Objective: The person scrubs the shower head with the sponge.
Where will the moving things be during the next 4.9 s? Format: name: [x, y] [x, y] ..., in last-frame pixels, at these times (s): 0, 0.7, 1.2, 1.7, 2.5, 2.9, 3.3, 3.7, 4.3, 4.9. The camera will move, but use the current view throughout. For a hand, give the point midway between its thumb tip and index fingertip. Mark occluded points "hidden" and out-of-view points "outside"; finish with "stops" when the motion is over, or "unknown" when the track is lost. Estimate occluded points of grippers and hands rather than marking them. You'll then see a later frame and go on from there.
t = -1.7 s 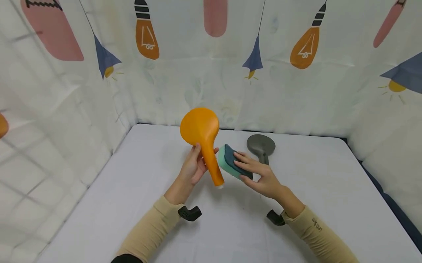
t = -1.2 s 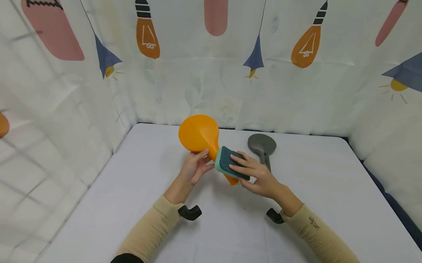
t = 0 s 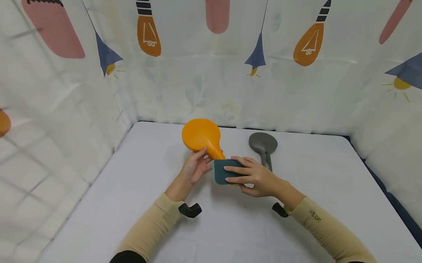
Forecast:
green and teal sponge: [230, 172] [234, 156] [228, 162] [225, 172] [227, 170] [238, 161] [231, 179] [234, 162] [229, 160] [235, 168]
left hand: [202, 144] [201, 144] [204, 147] [207, 147] [194, 141] [194, 141] [193, 141] [198, 145] [205, 150] [197, 143]
right hand: [226, 184] [228, 171] [222, 178] [222, 186] [223, 183] [233, 172] [228, 189] [231, 173] [225, 174] [229, 181]

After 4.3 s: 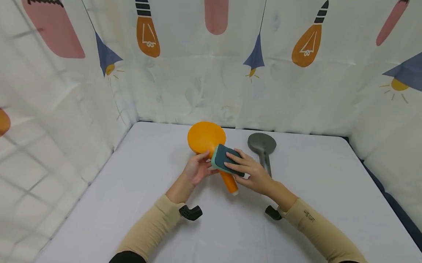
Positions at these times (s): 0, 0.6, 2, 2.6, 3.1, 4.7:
orange shower head: [210, 147] [207, 146] [192, 145] [179, 148] [166, 146] [157, 147]
green and teal sponge: [228, 160] [233, 168] [246, 161] [257, 157] [262, 156] [272, 151]
left hand: [203, 150] [196, 143] [187, 147] [170, 149] [156, 148] [142, 148]
right hand: [223, 174] [227, 181] [240, 171] [251, 166] [256, 164] [267, 159]

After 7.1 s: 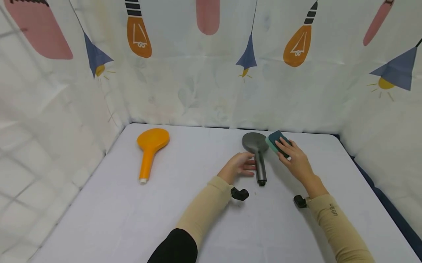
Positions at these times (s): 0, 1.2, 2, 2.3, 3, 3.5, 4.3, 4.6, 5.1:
gray shower head: [258, 151] [245, 149] [236, 154] [235, 154] [235, 156] [237, 158] [236, 164] [236, 159] [234, 163]
green and teal sponge: [279, 144] [276, 140] [260, 141] [249, 144] [251, 141] [248, 140] [234, 149] [250, 133] [231, 145]
left hand: [249, 157] [238, 161] [225, 168] [225, 168] [224, 171] stops
right hand: [273, 149] [271, 144] [255, 144] [244, 152] [246, 148] [243, 148] [228, 160] [243, 139] [224, 157]

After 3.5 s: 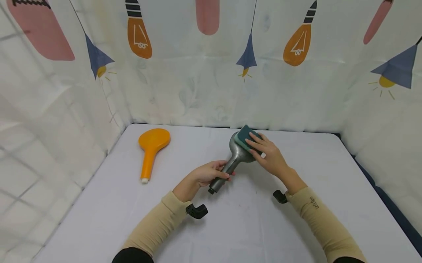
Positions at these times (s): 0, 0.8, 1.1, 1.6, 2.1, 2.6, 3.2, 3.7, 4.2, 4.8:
gray shower head: [236, 157] [235, 162] [236, 157] [234, 162] [235, 158] [234, 156] [233, 155] [226, 160] [231, 151] [233, 156]
green and teal sponge: [249, 140] [234, 149] [250, 133] [231, 145] [244, 134] [239, 139] [253, 134] [234, 149] [254, 134] [236, 139]
right hand: [243, 148] [228, 159] [243, 138] [224, 156] [238, 138] [230, 147] [246, 136] [227, 158] [248, 137] [228, 146]

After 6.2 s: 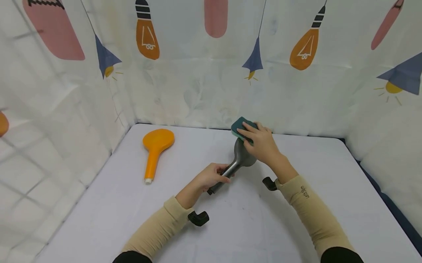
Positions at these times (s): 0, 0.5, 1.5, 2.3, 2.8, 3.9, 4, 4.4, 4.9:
gray shower head: [238, 162] [231, 167] [228, 153] [226, 146] [229, 147] [239, 165] [240, 164] [237, 161] [241, 168]
green and teal sponge: [245, 130] [229, 142] [240, 142] [247, 137] [248, 139] [256, 136] [250, 140] [249, 150] [251, 141]
left hand: [227, 177] [226, 174] [223, 161] [222, 158] [224, 159] [226, 179] [227, 178] [227, 175] [230, 181]
right hand: [234, 136] [221, 153] [236, 153] [242, 146] [242, 150] [249, 140] [243, 148] [245, 158] [242, 149]

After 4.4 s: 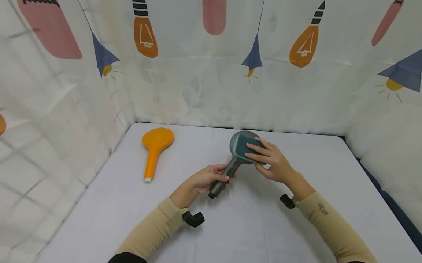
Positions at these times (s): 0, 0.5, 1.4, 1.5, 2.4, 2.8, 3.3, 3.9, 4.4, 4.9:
gray shower head: [236, 160] [240, 167] [235, 163] [241, 146] [231, 152] [230, 153] [237, 158] [237, 161] [235, 163] [233, 155]
green and teal sponge: [249, 149] [250, 140] [245, 151] [236, 159] [255, 142] [247, 147] [240, 141] [257, 135] [235, 145] [245, 143]
right hand: [244, 157] [242, 148] [237, 161] [231, 169] [246, 153] [240, 157] [233, 151] [249, 137] [227, 155] [241, 153]

